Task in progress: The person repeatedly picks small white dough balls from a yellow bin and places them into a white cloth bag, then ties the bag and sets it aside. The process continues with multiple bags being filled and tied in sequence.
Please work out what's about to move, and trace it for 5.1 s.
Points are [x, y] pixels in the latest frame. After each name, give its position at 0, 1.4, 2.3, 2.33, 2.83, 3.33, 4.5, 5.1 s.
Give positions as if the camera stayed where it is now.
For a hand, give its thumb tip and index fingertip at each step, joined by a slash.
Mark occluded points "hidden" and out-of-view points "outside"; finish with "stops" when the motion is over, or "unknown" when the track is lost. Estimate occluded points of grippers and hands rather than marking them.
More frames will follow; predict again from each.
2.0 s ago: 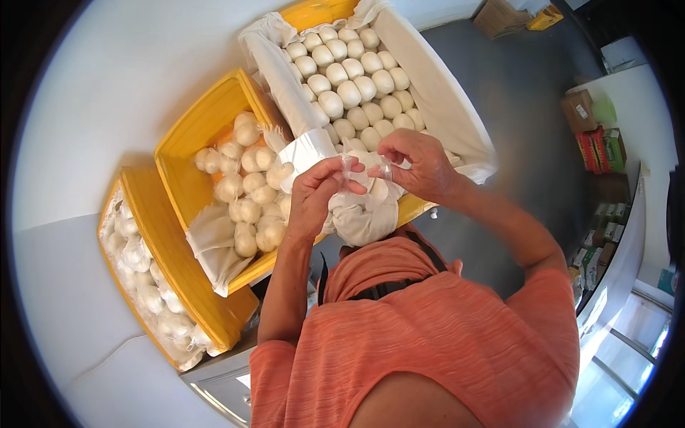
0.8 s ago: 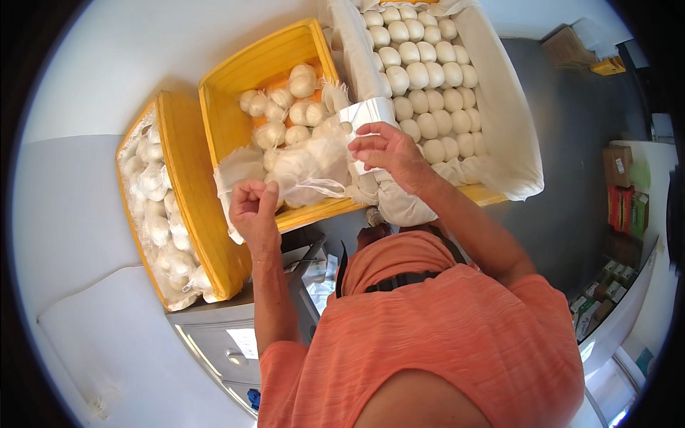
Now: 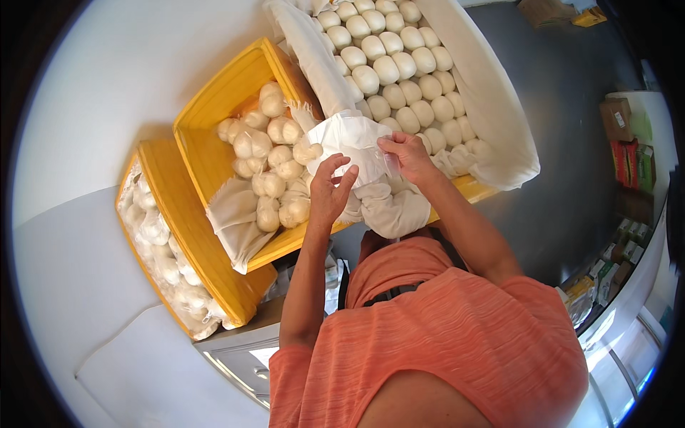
clear plastic bag: [359, 147] [257, 269] [363, 161] [365, 158] [387, 155] [397, 186] [376, 199] [395, 135]
pair of white buns: [484, 147] [484, 147] [484, 147] [484, 147] [484, 147] [481, 155] [483, 136] [450, 188]
left hand: [355, 171]/[347, 159] [213, 292]/[206, 288] [318, 187]/[318, 197] [324, 188]/[322, 197] [368, 152]/[373, 136] [372, 162]/[368, 157] [356, 168]/[355, 162] [383, 127]/[384, 121]
right hand: [378, 141]/[377, 141] [274, 253]/[274, 255] [425, 135]/[430, 138] [432, 129]/[437, 133] [401, 164]/[409, 159] [447, 158]/[460, 146] [470, 161]/[475, 148] [485, 185]/[444, 161]

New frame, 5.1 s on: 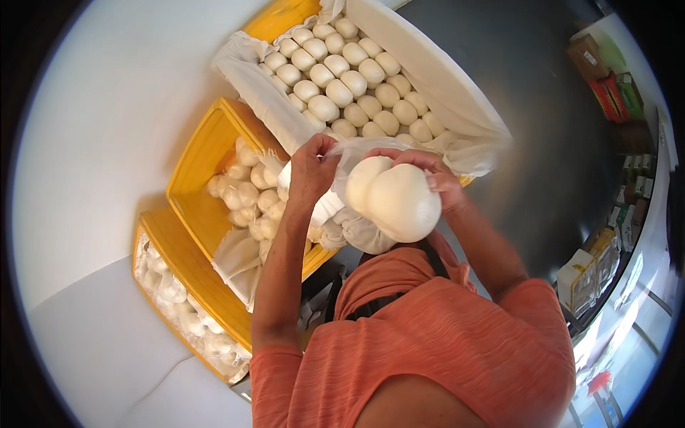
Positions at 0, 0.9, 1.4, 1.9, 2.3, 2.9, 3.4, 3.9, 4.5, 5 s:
clear plastic bag: [356, 155] [353, 177] [351, 198] [364, 211] [365, 223] [350, 250] [247, 179] stops
pair of white buns: [394, 197] [343, 178] [339, 207] [358, 221] [361, 231] [351, 255] [247, 179] stops
clear plastic bag: hidden hidden hidden hidden hidden hidden hidden [324, 174] [256, 234] [249, 247]
left hand: [336, 154]/[335, 148] [290, 211]/[290, 214] [274, 246]/[287, 250] [316, 249]/[308, 221] [287, 270]/[296, 277] [281, 276]/[270, 273] [269, 215]/[252, 203] [324, 222]/[315, 212] [234, 253]/[229, 248] [244, 274]/[234, 268]
right hand: [433, 182]/[389, 171] [411, 205]/[405, 199] [338, 234]/[339, 230] [311, 250]/[302, 209] [353, 224]/[345, 206] [318, 245]/[308, 226] [310, 225]/[309, 225] [342, 162]/[346, 155] [310, 209]/[301, 198] [285, 234]/[283, 232]

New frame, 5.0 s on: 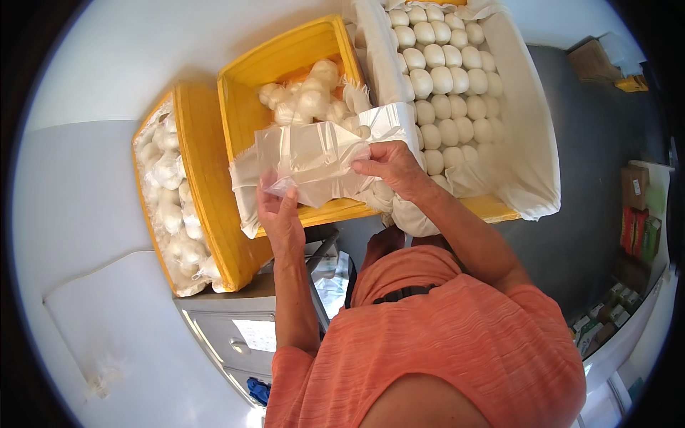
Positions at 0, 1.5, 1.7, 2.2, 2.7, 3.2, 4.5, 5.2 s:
clear plastic bag: [308, 160] [439, 174] [440, 178] [416, 161] [417, 141] [431, 162] [428, 206] [283, 82]
pair of white buns: [451, 80] [446, 81] [445, 85] [463, 110] [434, 144] [446, 157] [429, 212] [283, 86]
left hand: [288, 186]/[276, 175] [415, 145]/[419, 132] [414, 151]/[411, 142] [393, 109]/[393, 109] [428, 129]/[426, 128] [391, 142]/[383, 146] [423, 215]/[442, 194] [314, 92]/[295, 55]
right hand: [355, 168]/[350, 166] [430, 91]/[446, 75] [436, 92]/[444, 76] [461, 113]/[459, 103] [440, 150]/[431, 130] [493, 184]/[497, 183] [462, 220]/[446, 189] [416, 147]/[414, 148]

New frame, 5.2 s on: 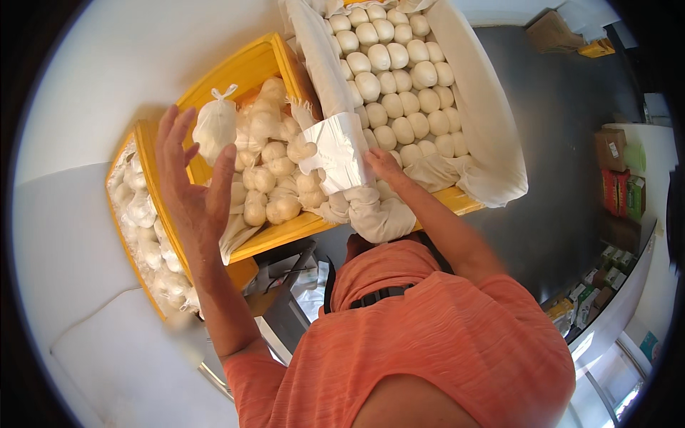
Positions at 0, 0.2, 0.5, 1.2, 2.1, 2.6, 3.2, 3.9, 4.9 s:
clear plastic bag: [216, 125] [231, 110] [231, 110] [231, 110] hidden hidden hidden hidden hidden
pair of white buns: [216, 129] [231, 110] [231, 110] [231, 110] hidden hidden hidden hidden hidden
clear plastic bag: hidden hidden [353, 147] [360, 171] [223, 228] [223, 283] [336, 172] [381, 132] [383, 134]
left hand: [227, 143]/[202, 114] [290, 177]/[280, 159] [337, 181]/[334, 170] [361, 158]/[362, 155] [176, 244]/[175, 234] [193, 292]/[188, 282] [320, 184]/[321, 191] [342, 135]/[337, 114] [357, 132]/[359, 121]
right hand: [365, 154]/[365, 155] [364, 158]/[367, 149] [376, 148]/[376, 153] [365, 157]/[368, 160] [311, 179]/[307, 171] [250, 263]/[251, 262] [352, 164]/[361, 160] [415, 113]/[424, 116] [421, 93]/[428, 76]

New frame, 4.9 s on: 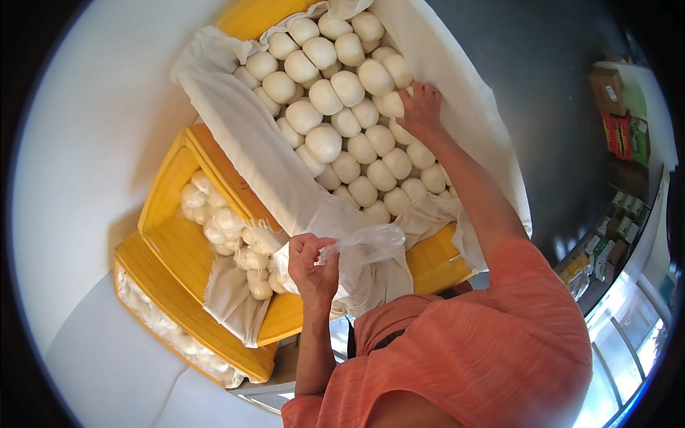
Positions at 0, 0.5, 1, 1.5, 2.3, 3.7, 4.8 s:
clear plastic bag: [362, 246] [354, 242] [347, 219] [362, 296] [347, 358] hidden hidden
pair of white buns: [398, 103] [423, 124] [363, 277] [358, 293] [350, 360] hidden hidden
left hand: [332, 248]/[330, 241] [308, 235]/[298, 226] [313, 236]/[312, 230] [307, 298]/[312, 291] [313, 365]/[300, 347] [326, 338]/[309, 325] [249, 368]/[239, 361]
right hand: [399, 119]/[403, 96] [434, 141]/[424, 133] [389, 289]/[360, 257] [426, 291]/[438, 271] [379, 339]/[371, 316] [346, 228]/[352, 227] [288, 351]/[284, 347]

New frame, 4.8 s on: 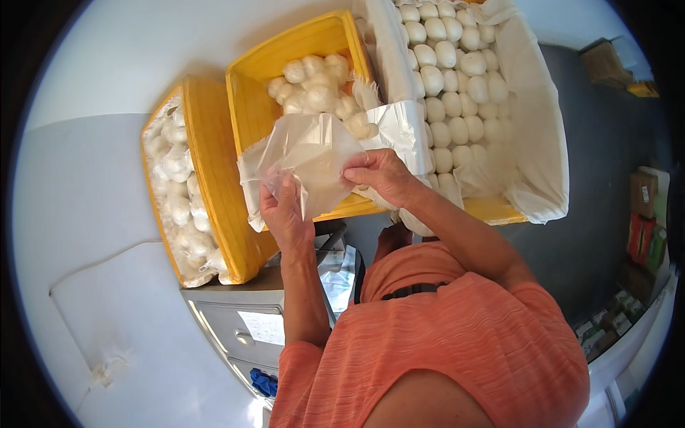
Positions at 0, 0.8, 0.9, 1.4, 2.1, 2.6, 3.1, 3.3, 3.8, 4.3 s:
clear plastic bag: [305, 163] [450, 153] [449, 145] [437, 125] [444, 100] [432, 122] [410, 167] [411, 188] [389, 183] [377, 241]
pair of white buns: [497, 88] [497, 88] [497, 88] [495, 83] [489, 88] [434, 117] [410, 167] [406, 193] [388, 191] [375, 249]
left hand: [286, 176]/[277, 167] [439, 119]/[442, 100] [433, 116]/[438, 100] [405, 113]/[403, 108] [409, 83]/[408, 87] [418, 123]/[414, 128] [363, 157]/[369, 136] [380, 172]/[376, 126] [350, 180]/[351, 152] [367, 232]/[359, 189]
right hand: [348, 174]/[342, 172] [463, 126]/[473, 129] [465, 127]/[473, 130] [486, 94]/[496, 80] [488, 89]/[503, 78] [445, 130]/[445, 123] [460, 177]/[462, 168] [414, 173]/[422, 145] [425, 174]/[421, 150] [379, 227]/[364, 197]

